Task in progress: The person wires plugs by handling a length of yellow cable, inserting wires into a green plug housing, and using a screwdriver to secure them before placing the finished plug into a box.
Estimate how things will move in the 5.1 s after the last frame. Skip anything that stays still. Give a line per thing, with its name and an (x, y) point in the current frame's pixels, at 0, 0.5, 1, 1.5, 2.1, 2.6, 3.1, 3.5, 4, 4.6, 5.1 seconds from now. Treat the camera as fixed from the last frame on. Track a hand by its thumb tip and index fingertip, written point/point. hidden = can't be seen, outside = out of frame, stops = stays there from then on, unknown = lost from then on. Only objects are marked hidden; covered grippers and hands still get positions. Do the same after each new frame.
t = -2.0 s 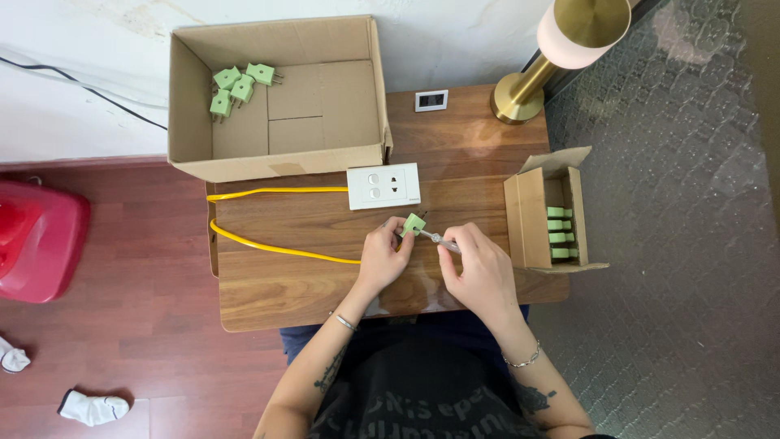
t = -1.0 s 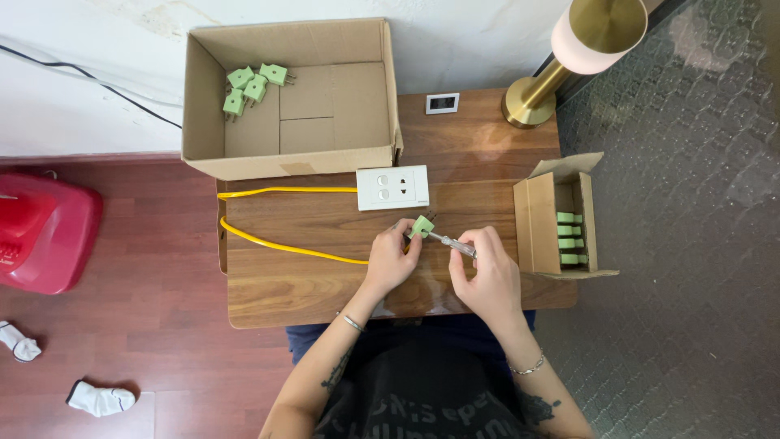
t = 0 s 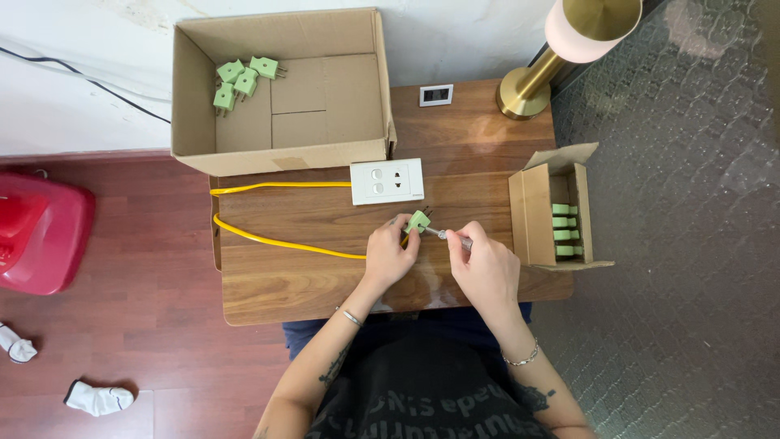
green plug: (418, 221) (419, 219) (421, 219) (420, 220) (419, 221) (421, 221) (421, 222) (421, 222) (414, 219) (413, 172) (408, 172)
clear-handled screwdriver: (446, 235) (453, 241) (452, 239) (450, 240) (449, 236) (458, 238) (464, 196) (467, 185) stops
left hand: (415, 233)/(415, 224) (415, 233)/(416, 224) (416, 233)/(417, 224) (416, 233)/(417, 224) (415, 233)/(416, 223) (417, 234)/(417, 224) (417, 235)/(417, 226) (417, 235)/(417, 225) (415, 231)/(407, 226) (387, 214)/(378, 202) (395, 196)/(371, 184)
right hand: (449, 238)/(459, 243) (454, 249)/(455, 242) (455, 250)/(457, 238) (453, 249)/(458, 243) (449, 241)/(457, 239) (459, 241)/(467, 239) (466, 210)/(474, 211) (466, 206)/(475, 196) (416, 229)/(405, 206) (400, 174)/(410, 170) (394, 177)/(406, 168)

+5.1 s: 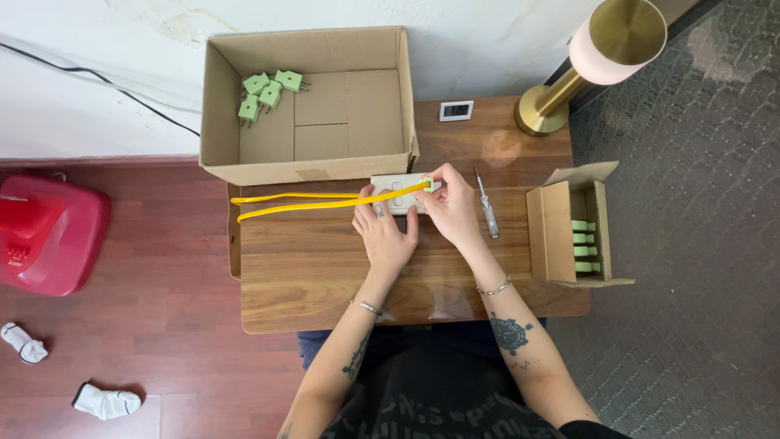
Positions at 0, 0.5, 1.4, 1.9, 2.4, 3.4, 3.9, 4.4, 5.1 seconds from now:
left hand: (414, 209)/(392, 196) (416, 210)/(391, 187) (414, 210)/(392, 184) (415, 211)/(395, 186) (413, 208)/(397, 187) (412, 202)/(397, 188) (414, 204)/(399, 188) (398, 196)/(394, 188) (394, 199)/(391, 189)

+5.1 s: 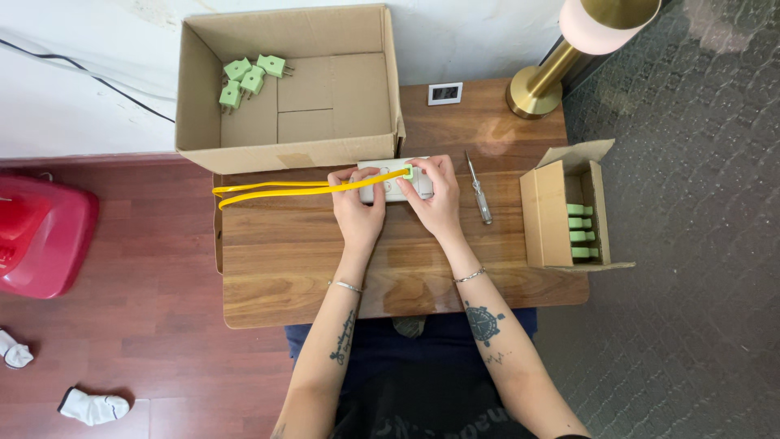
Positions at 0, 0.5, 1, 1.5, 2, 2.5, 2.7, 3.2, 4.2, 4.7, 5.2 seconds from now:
left hand: (379, 184)/(375, 173) (386, 184)/(376, 167) (385, 186)/(381, 169) (386, 187)/(382, 168) (387, 186)/(385, 168) (403, 187)/(385, 169) (405, 188)/(385, 168) (407, 190)/(385, 168) (411, 196)/(384, 167) stops

